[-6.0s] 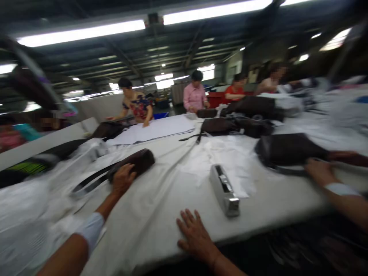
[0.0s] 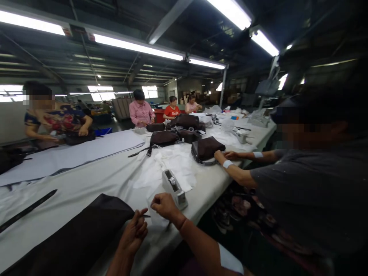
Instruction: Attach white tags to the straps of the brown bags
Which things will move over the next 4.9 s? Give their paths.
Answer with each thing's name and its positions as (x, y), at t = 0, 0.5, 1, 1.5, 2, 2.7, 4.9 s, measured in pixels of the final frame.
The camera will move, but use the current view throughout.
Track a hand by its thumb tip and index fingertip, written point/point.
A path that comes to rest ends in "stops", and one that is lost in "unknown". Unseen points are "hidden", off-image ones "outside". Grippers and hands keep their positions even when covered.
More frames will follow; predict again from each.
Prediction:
brown leather bag with strap: (81, 239) (90, 232) (87, 236) (61, 259) (75, 255) (118, 209) hidden
thin white wrapping tag: hidden hidden hidden (143, 215) (152, 217) (153, 219) hidden
left hand: (139, 210)/(146, 211) (146, 218)/(140, 225) (145, 217)/(141, 220) (141, 212)/(140, 212) (151, 212)/(152, 211) (157, 214)/(151, 221) unknown
right hand: (152, 208)/(149, 208) (141, 216)/(142, 212) (145, 213)/(146, 213) (148, 211)/(152, 210) (154, 217)/(157, 216) (152, 224)/(148, 213) unknown

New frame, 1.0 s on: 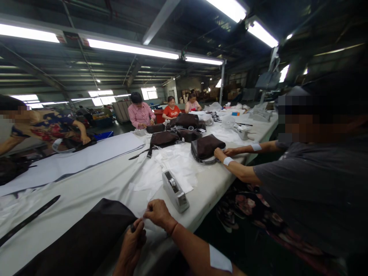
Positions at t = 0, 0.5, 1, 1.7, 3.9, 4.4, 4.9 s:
brown leather bag with strap: (86, 242) (59, 265) (74, 261) (117, 213) hidden hidden (82, 248)
thin white wrapping tag: hidden (142, 218) (151, 220) (153, 221) hidden (155, 239) (152, 265)
left hand: (145, 220)/(141, 223) (140, 215)/(140, 215) (151, 214)/(152, 214) (156, 217)/(151, 224) unknown
right hand: (145, 216)/(145, 216) (147, 214)/(151, 213) (154, 219)/(157, 218) (152, 226)/(148, 215) unknown

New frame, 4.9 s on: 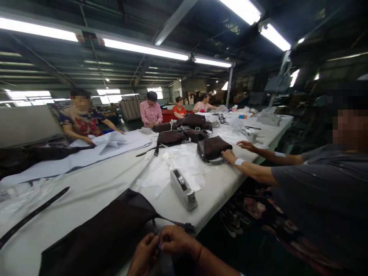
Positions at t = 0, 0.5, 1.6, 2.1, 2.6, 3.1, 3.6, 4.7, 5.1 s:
brown leather bag with strap: (98, 236) (95, 246) (100, 241) (103, 239) (104, 236) (106, 234) (101, 242) (98, 249) (104, 232)
thin white wrapping tag: (162, 259) (176, 265) (171, 255) (171, 254) (165, 236) (189, 238) hidden hidden hidden
left hand: (161, 236)/(157, 241) (162, 227)/(158, 231) (157, 236)/(152, 239) (155, 239)/(154, 234) (158, 233)/(155, 235) (155, 236)/(153, 232) (158, 222)/(158, 223) (163, 224)/(160, 223) (164, 223)/(160, 223)
right hand: (163, 250)/(160, 247) (168, 251)/(165, 250) (160, 237)/(161, 240) (158, 229)/(160, 232) (159, 224)/(160, 226) (183, 229)/(183, 228) (201, 206)/(202, 206) (192, 182)/(193, 182) (183, 173)/(183, 168)

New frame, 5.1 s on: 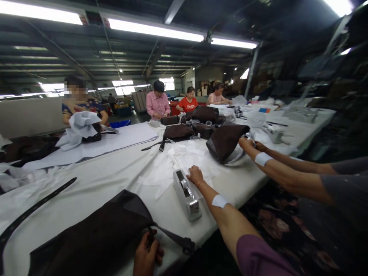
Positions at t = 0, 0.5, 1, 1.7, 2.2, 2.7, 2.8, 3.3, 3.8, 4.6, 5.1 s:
brown leather bag with strap: (95, 238) (88, 255) (89, 251) (91, 246) (86, 249) (85, 252) stops
thin white wrapping tag: hidden hidden hidden (154, 180) (148, 180) (152, 255) (149, 263) outside outside outside outside
left hand: (160, 237)/(156, 232) (159, 237)/(157, 233) (156, 240)/(157, 233) (155, 240)/(158, 232) (154, 239)/(157, 232) (148, 254)/(149, 250) (151, 258)/(150, 263) outside outside/(150, 269) outside outside
right hand: (188, 174)/(189, 169) (199, 159)/(199, 160) (196, 161)/(192, 159) (159, 182)/(158, 183) (154, 175)/(158, 173) (156, 253)/(162, 253) (152, 261)/(156, 255) (154, 268)/(158, 266) (160, 265)/(167, 265) outside/(156, 262) unknown

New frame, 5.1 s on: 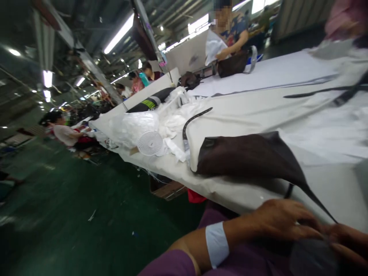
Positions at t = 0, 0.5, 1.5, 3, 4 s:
brown leather bag with strap: (247, 157) (247, 157) (240, 157) (235, 153) (237, 152)
thin white wrapping tag: (313, 258) (319, 250) (312, 244) (321, 235) (293, 229)
left hand: (322, 238)/(321, 236) (273, 194)/(271, 187) (306, 204)/(297, 202) (305, 186)/(299, 187) (293, 184)/(292, 184)

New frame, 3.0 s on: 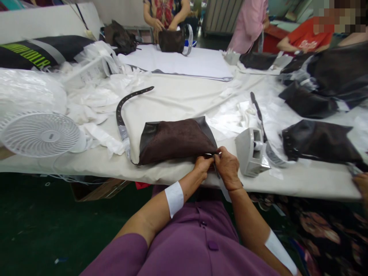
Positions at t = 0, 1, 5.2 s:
brown leather bag with strap: (176, 140) (178, 139) (184, 140)
thin white wrapping tag: (223, 186) (212, 189) (206, 164)
left hand: (218, 158)/(215, 159) (213, 157)/(212, 157) (201, 173)/(205, 171)
right hand: (217, 155)/(217, 152) (212, 165)/(209, 156) (213, 152)/(210, 153)

